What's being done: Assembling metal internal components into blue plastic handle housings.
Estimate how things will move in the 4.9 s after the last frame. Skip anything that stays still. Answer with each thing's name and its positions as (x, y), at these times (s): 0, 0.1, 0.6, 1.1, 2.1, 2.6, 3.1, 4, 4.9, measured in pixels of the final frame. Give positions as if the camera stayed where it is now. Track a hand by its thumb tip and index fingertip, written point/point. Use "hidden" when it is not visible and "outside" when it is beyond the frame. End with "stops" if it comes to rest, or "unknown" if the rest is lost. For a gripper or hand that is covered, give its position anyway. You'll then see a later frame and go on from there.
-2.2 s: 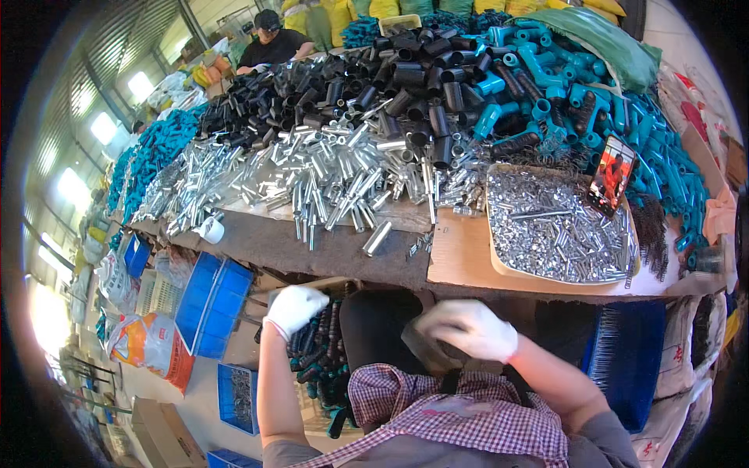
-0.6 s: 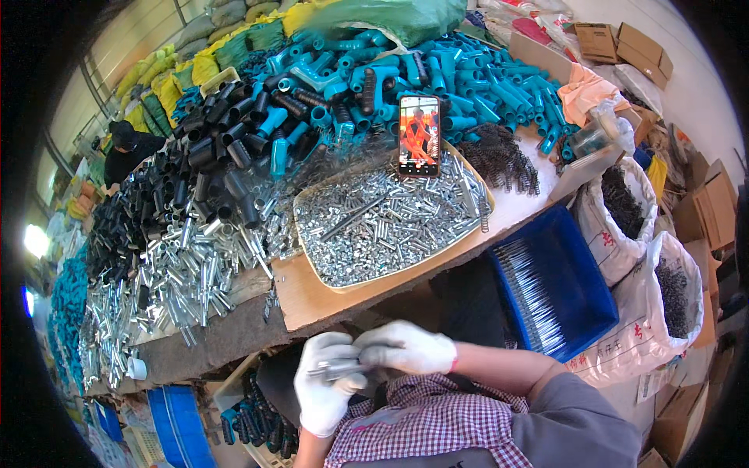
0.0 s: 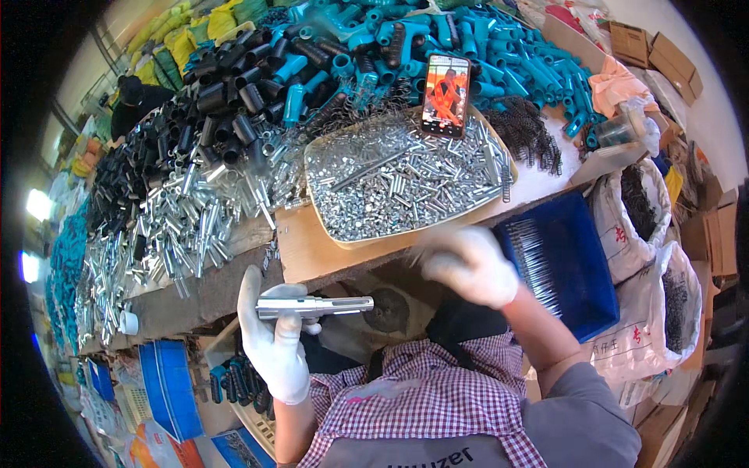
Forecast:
wide silver metal tube: (283, 308) (296, 310) (355, 326) (389, 341) (374, 319) (332, 314) (326, 335) (346, 354) (352, 341)
slotted silver inner tube: (345, 305) (365, 309) (390, 323) (425, 329) (400, 305) (345, 289) (333, 308) (370, 337) (383, 321)
thin steel piston rod: hidden hidden hidden hidden (497, 265) (385, 319) (365, 330) (389, 323) hidden
left hand: (288, 312)/(249, 271) (305, 317)/(267, 271) (385, 338)/(363, 307) (409, 353)/(409, 332) (389, 332)/(382, 313) (339, 328)/(332, 301) (328, 345)/(317, 322) (356, 363)/(347, 340) (366, 348)/(358, 329)
right hand: (427, 274)/(423, 249) (407, 315)/(395, 301) (401, 325)/(389, 303) (517, 251)/(518, 251) (508, 262)/(507, 255) (393, 333)/(374, 316) (372, 333)/(369, 323) (386, 334)/(384, 321) (408, 288)/(381, 284)

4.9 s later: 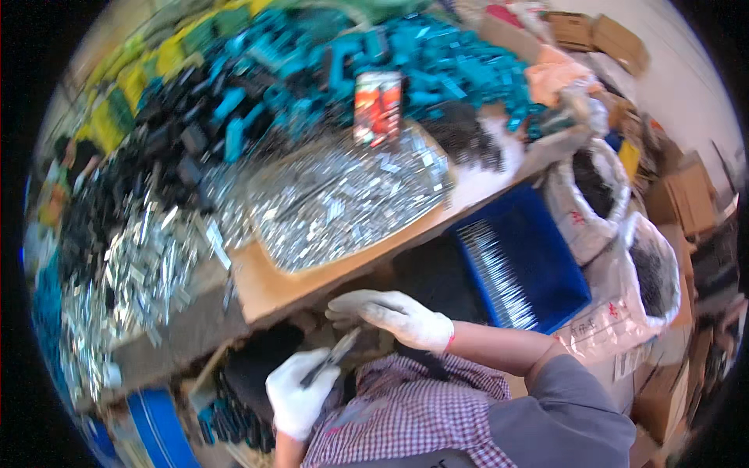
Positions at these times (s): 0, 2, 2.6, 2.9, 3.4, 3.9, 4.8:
wide silver metal tube: (321, 367) (323, 382) hidden hidden hidden hidden (332, 381)
teal plastic tubular housing: hidden (362, 354) (354, 368) (358, 373) (358, 369) (361, 374) (368, 356)
left hand: (333, 373)/(323, 355) (348, 384)/(332, 355) (368, 395)/(344, 352) (367, 399)/(347, 360) (368, 396)/(348, 359) (369, 397)/(350, 360) (355, 393)/(339, 354)
right hand: (360, 309)/(335, 308) (378, 358)/(368, 337) (362, 367)/(346, 344) (368, 375)/(350, 349) (370, 373)/(346, 346) (372, 377)/(348, 348) (388, 361)/(372, 336)

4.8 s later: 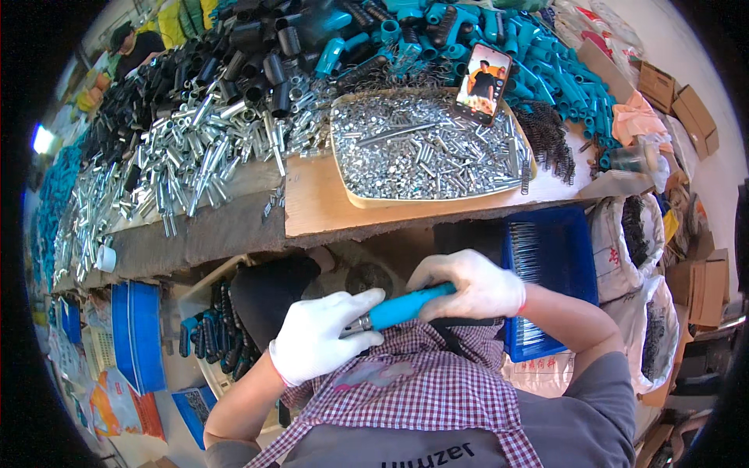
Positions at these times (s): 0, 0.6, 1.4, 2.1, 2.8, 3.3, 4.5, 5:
teal plastic tubular housing: (405, 308) (386, 330) (387, 303) (365, 318) (370, 287) hidden (334, 288) (336, 293)
left hand: (376, 343)/(374, 297) (403, 349)/(405, 305) (379, 334)/(374, 293) (374, 335)/(367, 304) (350, 316)/(354, 278) unknown
right hand: (425, 318)/(414, 289) (400, 332)/(382, 302) (458, 206)/(459, 202) (391, 310)/(387, 296) (372, 246)/(373, 229) (385, 168)/(392, 163) (340, 265)/(344, 250) (364, 294)/(357, 275)

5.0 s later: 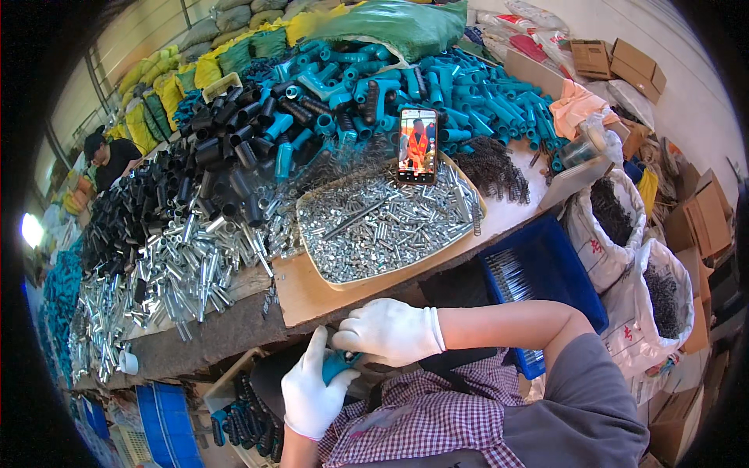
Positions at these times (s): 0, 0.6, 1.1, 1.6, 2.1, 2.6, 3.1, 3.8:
wide silver metal tube: hidden hidden (325, 389) (315, 396) (305, 403) (301, 402) (335, 400) hidden
teal plastic tubular housing: (338, 364) (352, 350) (314, 333) (319, 344) (272, 346) (268, 349) (331, 358) (368, 345)
black plastic grip sleeve: hidden hidden hidden hidden hidden (238, 225) (327, 321) (372, 338)
left hand: (349, 377)/(319, 332) (350, 381)/(336, 352) (320, 359)/(309, 335) (319, 368)/(315, 339) (264, 370)/(284, 346) (259, 370)/(271, 348) (310, 358)/(335, 342) (390, 355)/(352, 319)
right hand: (361, 360)/(350, 346) (356, 257)/(361, 250) (343, 318)/(338, 308) (328, 357)/(326, 335) (278, 288)/(278, 277) (245, 236)/(237, 223) (337, 318)/(317, 292) (441, 208)/(447, 200)

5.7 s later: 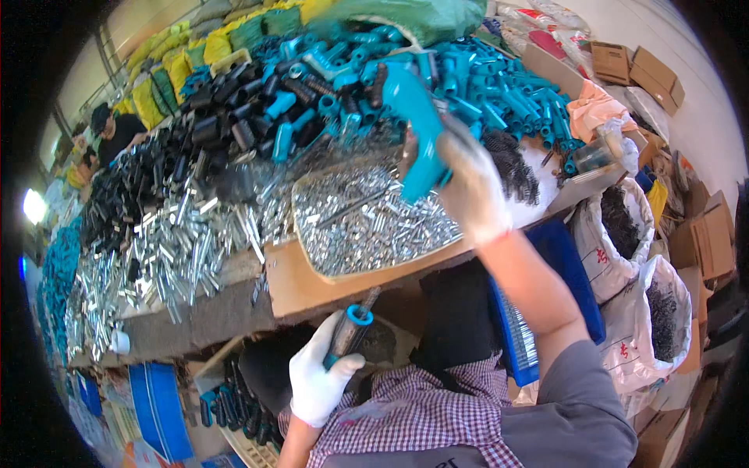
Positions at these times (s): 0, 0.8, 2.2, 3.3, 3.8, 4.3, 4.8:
wide silver metal tube: hidden hidden hidden hidden (296, 300) (308, 347) (309, 357)
teal plastic tubular housing: (346, 339) (307, 391) (326, 417) (325, 408) (326, 325) (336, 366) (340, 362)
black plastic grip sleeve: (349, 335) (321, 380) (346, 406) (341, 398) (354, 346) (365, 386) hidden
teal pistol-grip handle: (419, 126) (370, 365) (388, 374) (369, 376) (381, 368) (391, 402) (427, 336)
left hand: (370, 360)/(331, 315) (331, 411)/(313, 363) (338, 421)/(328, 400) (331, 411)/(327, 398) (229, 262)/(226, 250) (229, 262)/(221, 254) (272, 357)/(268, 343)
right hand: (426, 156)/(423, 128) (367, 380)/(342, 361) (364, 330)/(334, 325) (346, 368)/(337, 360) (338, 350)/(328, 338) (342, 384)/(318, 359) (347, 374)/(318, 342)

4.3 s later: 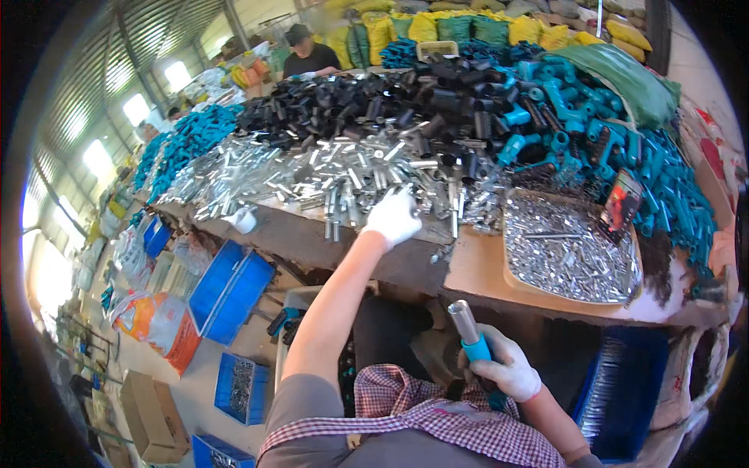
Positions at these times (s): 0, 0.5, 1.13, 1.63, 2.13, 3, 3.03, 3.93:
wide silver metal tube: (463, 322) (452, 332) (460, 354) (458, 355) (461, 356) (466, 347) (466, 350) (523, 326)
teal plastic tubular housing: (476, 350) (475, 349) (483, 363) (481, 365) hidden hidden hidden hidden
black plastic grip sleeve: (488, 378) hidden hidden hidden (532, 369) (535, 353) (532, 354) hidden
teal pistol-grip handle: (499, 401) (553, 363) (548, 363) (555, 360) (557, 361) (558, 344) (554, 345) (480, 361)
silver metal nozzle: hidden (422, 311) (430, 339) (430, 344) (439, 346) (450, 344) (451, 346) (534, 311)
left hand: (417, 217)/(409, 207) (426, 314)/(426, 301) (431, 354)/(440, 323) (444, 349)/(440, 341) (459, 359)/(446, 342) (469, 362)/(469, 333) (468, 369)/(470, 342) (447, 383)/(456, 322)
right hand: (474, 367)/(461, 336) (471, 362)/(470, 323) (466, 372)/(468, 354) (466, 373)/(471, 355) (458, 371)/(469, 355) (465, 353)/(473, 341) (463, 365)/(470, 353) (489, 332)/(482, 327)

